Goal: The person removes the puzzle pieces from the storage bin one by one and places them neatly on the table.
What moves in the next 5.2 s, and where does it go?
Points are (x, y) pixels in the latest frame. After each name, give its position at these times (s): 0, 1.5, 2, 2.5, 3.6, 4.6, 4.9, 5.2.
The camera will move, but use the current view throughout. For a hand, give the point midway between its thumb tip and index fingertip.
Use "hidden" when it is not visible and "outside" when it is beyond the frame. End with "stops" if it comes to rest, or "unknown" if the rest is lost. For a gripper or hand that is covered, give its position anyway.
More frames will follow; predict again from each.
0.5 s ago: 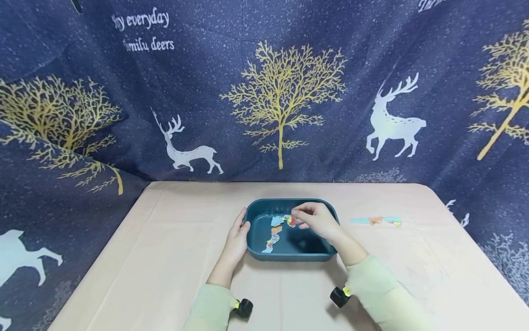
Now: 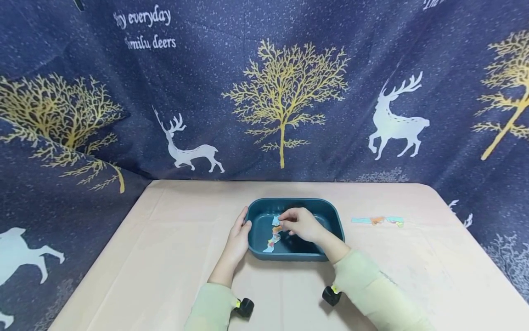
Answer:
long light blue puzzle piece with red patch: (273, 241) (269, 238) (276, 230) (290, 221) (320, 211) (355, 210) (366, 211) (375, 211)
right hand: (279, 222) (278, 237) (286, 228) (299, 221) (332, 210) (368, 209) (379, 209) (389, 208)

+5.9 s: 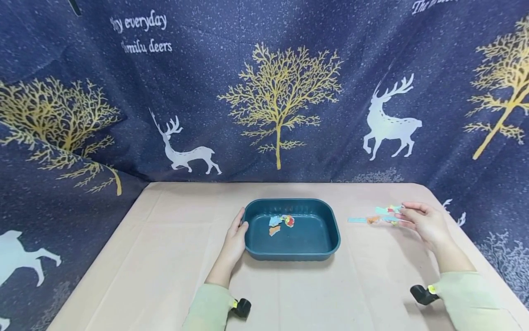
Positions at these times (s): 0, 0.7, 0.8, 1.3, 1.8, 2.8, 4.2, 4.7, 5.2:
long light blue puzzle piece with red patch: (388, 211) (409, 215) (413, 216) (415, 219) (412, 219) hidden (412, 219) stops

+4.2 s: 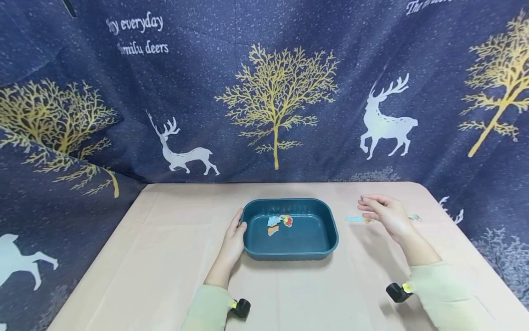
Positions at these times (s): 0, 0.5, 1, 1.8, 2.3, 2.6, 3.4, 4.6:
small star-shaped light blue puzzle piece: (273, 222) (273, 222) (273, 222) (273, 222) (273, 222) (273, 222) (267, 221) (273, 235)
right hand: (362, 198) (337, 199) (313, 202) (288, 209) (286, 218) (284, 224) (278, 227) (285, 220)

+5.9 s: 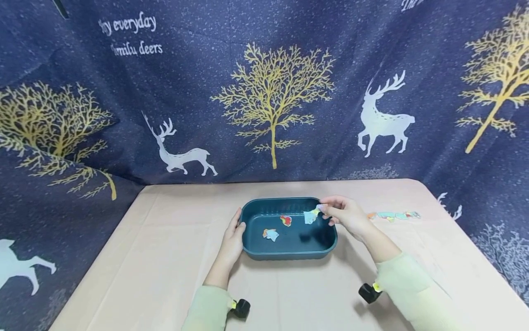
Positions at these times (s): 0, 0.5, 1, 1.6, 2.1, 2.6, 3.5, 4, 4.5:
light blue puzzle piece with yellow and purple end: (314, 214) (333, 214) (348, 217) (354, 222) stops
right hand: (320, 205) (341, 208) (357, 211) (364, 215) (366, 219) (368, 220) (375, 217) (370, 214) (350, 208)

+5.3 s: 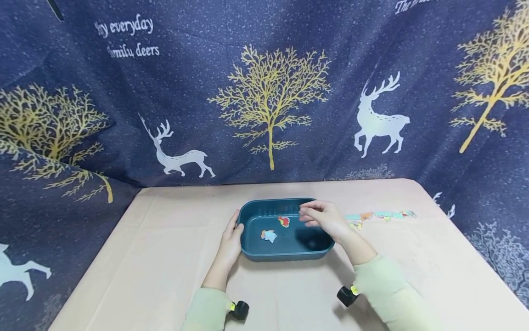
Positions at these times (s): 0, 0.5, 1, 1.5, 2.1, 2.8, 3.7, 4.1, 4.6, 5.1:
small star-shaped light blue puzzle piece: (269, 236) (269, 236) (269, 236) (270, 234) (271, 233) (289, 223) (320, 213) (331, 211) (348, 209) (361, 209)
right hand: (301, 208) (276, 216) (268, 228) (269, 236) (272, 231) (291, 220) (323, 211) (335, 210) (350, 207) (362, 207)

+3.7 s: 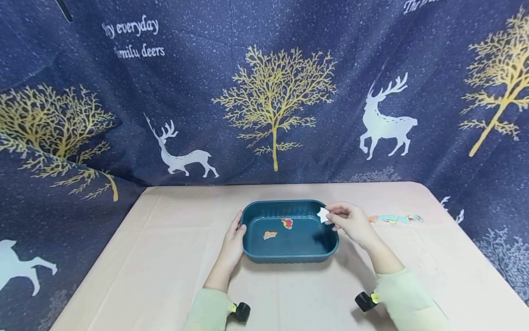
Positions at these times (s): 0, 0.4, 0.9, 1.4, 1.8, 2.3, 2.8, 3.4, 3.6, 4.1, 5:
small star-shaped light blue puzzle piece: (323, 215) (335, 214) (352, 212) (366, 212) (372, 216) (375, 222) (374, 227) stops
right hand: (326, 213) (339, 213) (355, 210) (367, 210) (376, 213) (382, 219) (381, 223) (384, 223) (384, 221) (367, 212) (329, 205)

